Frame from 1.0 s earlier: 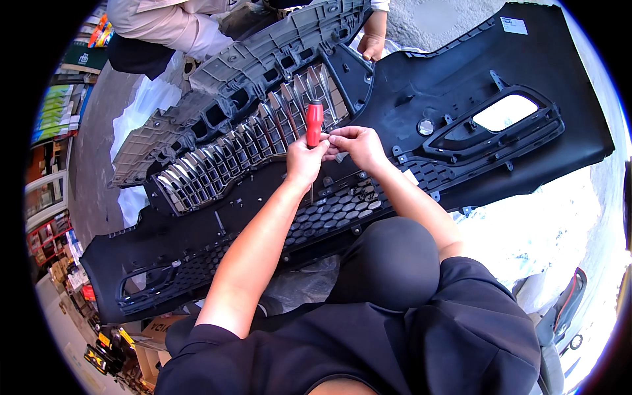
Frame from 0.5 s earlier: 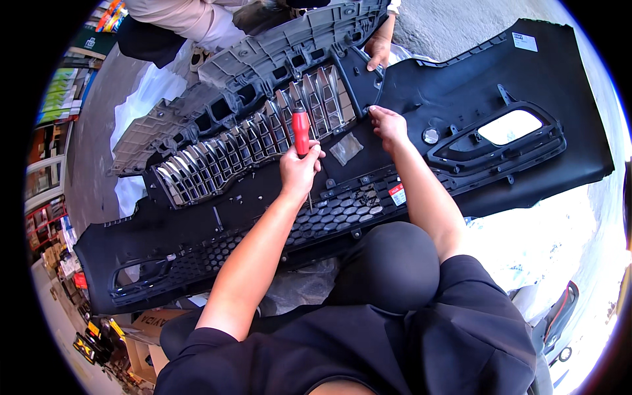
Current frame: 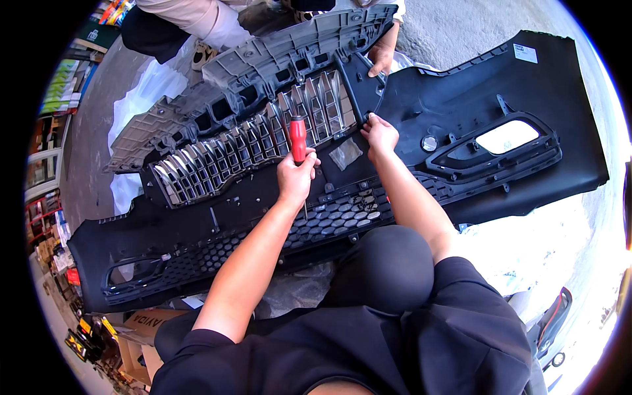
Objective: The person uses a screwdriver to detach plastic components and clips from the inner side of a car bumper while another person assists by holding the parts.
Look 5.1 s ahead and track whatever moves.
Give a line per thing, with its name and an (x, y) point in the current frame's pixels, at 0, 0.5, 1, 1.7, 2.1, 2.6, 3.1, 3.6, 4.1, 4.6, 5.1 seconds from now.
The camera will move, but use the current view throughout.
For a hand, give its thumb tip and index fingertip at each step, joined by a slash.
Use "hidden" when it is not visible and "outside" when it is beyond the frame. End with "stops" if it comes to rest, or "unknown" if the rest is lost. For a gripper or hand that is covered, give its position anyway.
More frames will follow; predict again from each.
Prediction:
red-handled screwdriver: (299, 155) (300, 153) (298, 152) (333, 137) (395, 96) (400, 86) (407, 87) stops
left hand: (314, 153)/(314, 151) (314, 151)/(314, 149) (313, 150)/(313, 147) (342, 144)/(340, 140) (361, 142)/(350, 120) (313, 190)/(310, 184) (322, 177)/(320, 170) (355, 151)/(361, 140) stops
right hand: (369, 114)/(368, 115) (370, 114)/(369, 116) (369, 114)/(371, 120) (362, 114)/(360, 105) (403, 79)/(414, 55) (407, 72)/(417, 53) (415, 70)/(426, 54) (415, 68)/(426, 53) (414, 69)/(425, 53) (412, 70)/(423, 54) (417, 71)/(429, 56)

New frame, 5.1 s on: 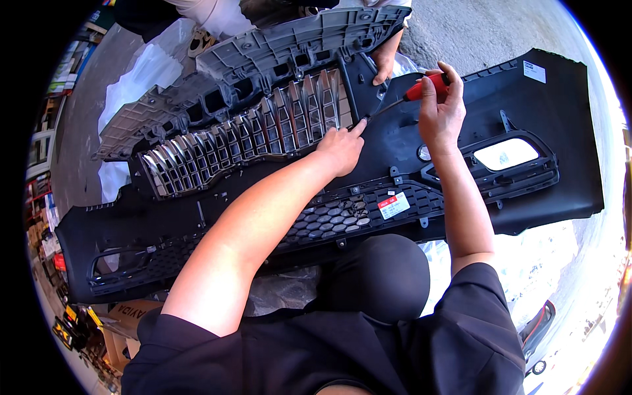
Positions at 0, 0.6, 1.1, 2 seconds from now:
red-handled screwdriver: (411, 95) (410, 93) (401, 95) (381, 99)
left hand: (350, 151)/(353, 146) (349, 153)/(352, 147) (351, 155)/(353, 149) (291, 212)/(288, 200)
right hand: (423, 79)/(438, 65) (423, 76)/(436, 62) (398, 88)/(413, 69) (375, 85)/(398, 81)

